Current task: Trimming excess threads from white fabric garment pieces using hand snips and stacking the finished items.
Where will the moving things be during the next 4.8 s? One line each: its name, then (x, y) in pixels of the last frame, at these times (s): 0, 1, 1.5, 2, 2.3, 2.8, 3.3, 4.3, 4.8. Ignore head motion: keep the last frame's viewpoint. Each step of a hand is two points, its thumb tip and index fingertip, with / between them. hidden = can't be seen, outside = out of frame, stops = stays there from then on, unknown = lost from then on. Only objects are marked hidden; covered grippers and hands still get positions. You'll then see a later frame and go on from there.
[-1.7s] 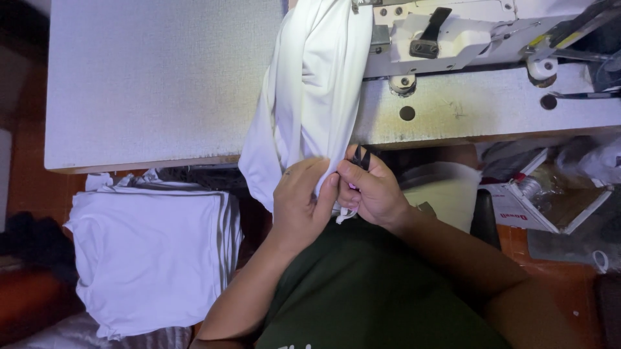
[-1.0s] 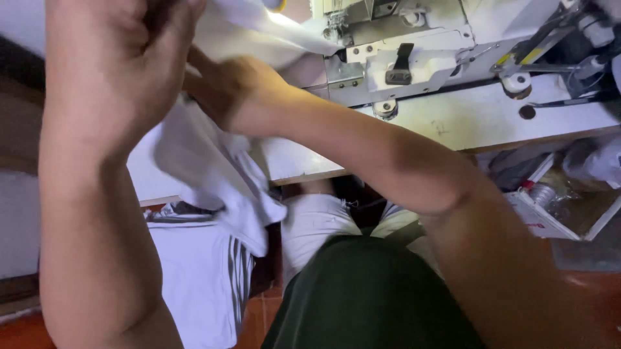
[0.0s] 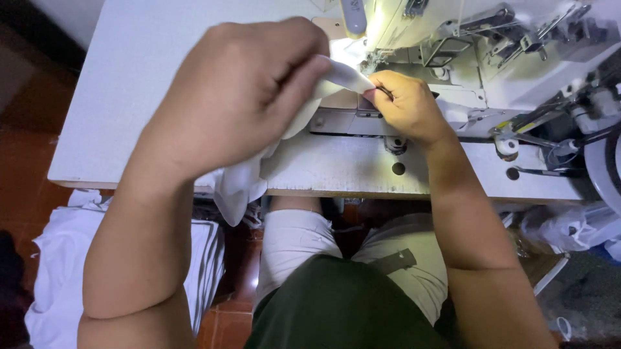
white fabric garment: (315, 97) (344, 74) (244, 174) (238, 178) (314, 112) (294, 122) (315, 112) (283, 95) (295, 83)
black thread snips: (385, 93) (382, 91) (379, 92) (383, 139) (385, 168) (389, 217) (390, 153) (384, 114) (383, 107)
left hand: (325, 60)/(316, 75) (346, 83)/(335, 101) (328, 62)/(309, 80) (340, 66)/(311, 88) (370, 188)/(386, 209) (357, 88)/(342, 99) (350, 55)/(338, 42) (267, 108)/(270, 98) (301, 113)/(318, 112)
right hand: (372, 91)/(367, 102) (370, 89)/(366, 85) (367, 90)/(372, 97) (374, 86)/(364, 87) (378, 186)/(367, 172) (368, 205)/(365, 196) (373, 143)/(366, 139) (365, 111)/(358, 110) (364, 108)/(356, 110)

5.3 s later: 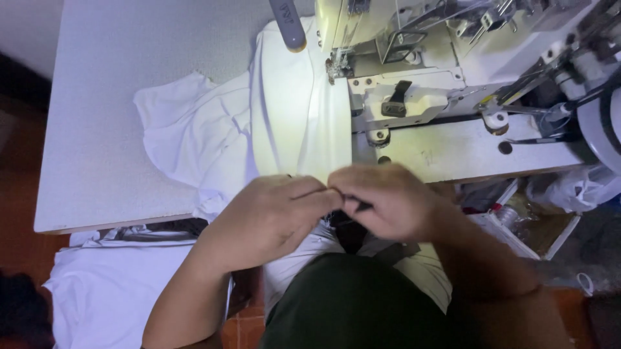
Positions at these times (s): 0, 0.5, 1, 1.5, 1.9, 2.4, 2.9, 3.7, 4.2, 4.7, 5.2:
white fabric garment: (262, 126) (248, 127) (259, 101) (259, 97) (261, 153) (272, 163) (266, 163) (268, 166) (273, 141) (275, 124) (259, 162)
black thread snips: (359, 205) (363, 212) (360, 147) (360, 121) (363, 161) (358, 217) (349, 224) (292, 225) (368, 124) (358, 113) (370, 252)
left hand: (322, 203)/(336, 207) (307, 96)/(299, 90) (292, 40)/(282, 25) (241, 122)/(229, 136) (333, 266)/(320, 270) (326, 268)/(317, 267) (318, 237)/(322, 227) (223, 151)/(234, 146) (252, 180)/(275, 168) (277, 181)/(302, 170) (320, 132)/(313, 118)
right hand: (342, 200)/(333, 200) (347, 206)/(338, 196) (344, 140)/(335, 135) (345, 118)/(333, 108) (344, 162)/(342, 150) (335, 224)/(334, 225) (333, 228)/(321, 233) (294, 227)/(299, 227) (351, 120)/(338, 103) (338, 116)/(320, 119) (350, 244)/(340, 236)

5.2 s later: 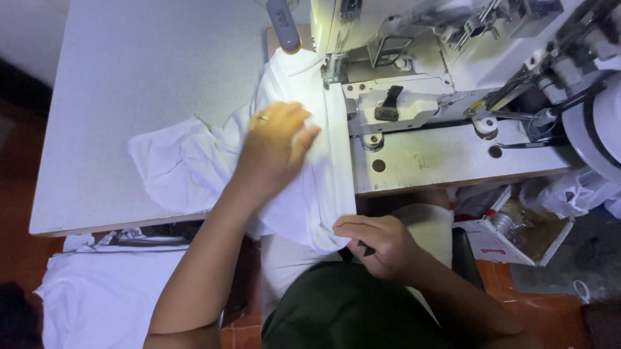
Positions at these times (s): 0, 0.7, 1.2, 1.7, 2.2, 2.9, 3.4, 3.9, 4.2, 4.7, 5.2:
white fabric garment: (257, 160) (271, 138) (253, 137) (244, 138) (239, 151) (269, 157) (271, 159) (267, 140) (257, 118) (258, 98) (257, 133)
black thread snips: (366, 248) (361, 182) (355, 156) (354, 155) (351, 150) (335, 218) (356, 250) (351, 172) (346, 130) (349, 130) (350, 217)
left hand: (316, 132)/(310, 118) (290, 69)/(285, 57) (201, 128)/(208, 114) (225, 161)/(227, 154) (120, 158)/(128, 156) (212, 126)/(212, 138) (294, 135)/(287, 142) (276, 76)/(273, 84) (267, 52)/(269, 59) (293, 136)/(308, 160) (299, 95)/(290, 108)
right hand: (346, 240)/(336, 233) (344, 175)/(334, 171) (336, 151)/(325, 148) (332, 150)/(327, 150) (332, 154)/(343, 166) (325, 225)/(324, 221) (342, 247)/(330, 242) (336, 168)/(333, 167) (327, 126)/(330, 134) (331, 127)/(318, 129) (333, 210)/(323, 204)

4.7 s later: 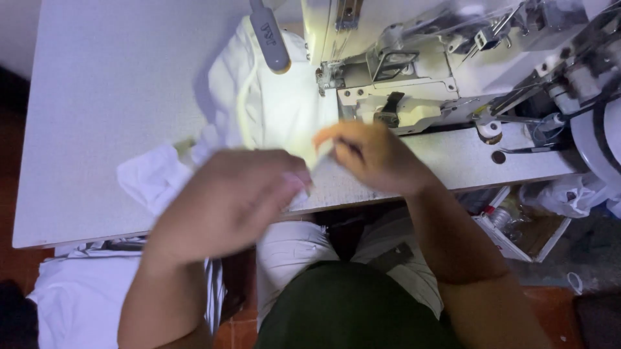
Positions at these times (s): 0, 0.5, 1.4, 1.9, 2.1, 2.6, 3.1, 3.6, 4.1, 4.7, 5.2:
white fabric garment: (252, 121) (252, 151) (248, 134) (253, 142) (258, 138) (252, 136) (253, 129) (260, 121) (260, 137) (252, 137) (257, 130)
black thread snips: (351, 148) (352, 241) (344, 142) (352, 144) (352, 140) (346, 164) (340, 148) (336, 142) (352, 153) (353, 158) (357, 149)
left hand: (292, 178)/(307, 194) (297, 109)/(287, 121) (305, 181)/(297, 189) (307, 160)/(319, 162) (302, 157)/(316, 164) (323, 146)/(332, 137) (316, 146)/(321, 147) (323, 146)/(325, 153) (346, 175)/(343, 174) (341, 138)/(346, 131) (330, 145)/(332, 151)
right hand: (332, 145)/(318, 147) (334, 233)/(324, 225) (327, 138)/(317, 135) (329, 142)/(329, 128) (332, 139)/(328, 146) (333, 156)/(332, 159) (338, 159)/(341, 140) (332, 148)/(332, 136) (335, 154)/(334, 154) (335, 157)/(332, 160) (349, 154)/(351, 134)

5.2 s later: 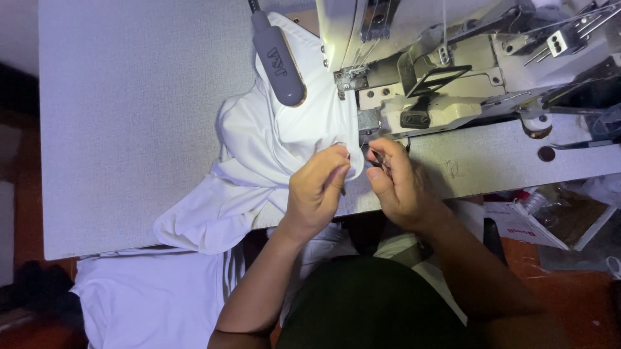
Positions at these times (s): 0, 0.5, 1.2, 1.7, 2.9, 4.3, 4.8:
white fabric garment: (267, 150) (275, 144) (272, 142) (267, 173) (276, 151) (275, 151) (283, 148)
black thread snips: (379, 161) (365, 158) (389, 155) (366, 217) (371, 177) hidden hidden
left hand: (349, 164)/(352, 169) (359, 166)/(361, 169) (317, 191)/(310, 184) (338, 248)/(335, 247) (306, 63)/(299, 35) (359, 120)/(321, 80) (324, 94)/(313, 61)
right hand: (371, 167)/(372, 143) (365, 165)/(369, 151) (369, 150)/(364, 137) (355, 206)/(338, 203) (355, 169)/(349, 166) unknown

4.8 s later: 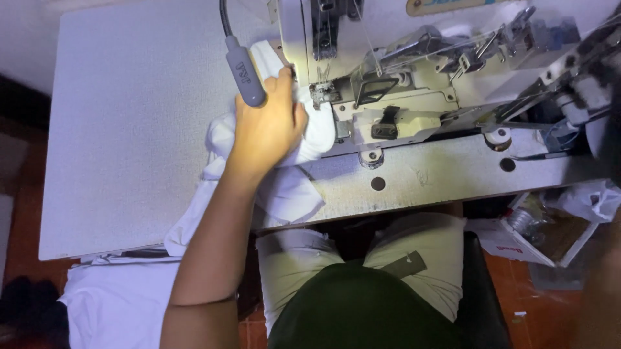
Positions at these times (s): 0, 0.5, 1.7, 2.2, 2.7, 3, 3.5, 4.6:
white fabric garment: (262, 155) (255, 172) (220, 176) (230, 222) outside outside outside outside
black thread snips: hidden hidden (333, 172) (313, 195) hidden hidden hidden (201, 318)
left hand: (298, 108)/(289, 81) (261, 148)/(267, 122) (284, 192)/(284, 191) (246, 277)/(262, 258) outside outside outside outside

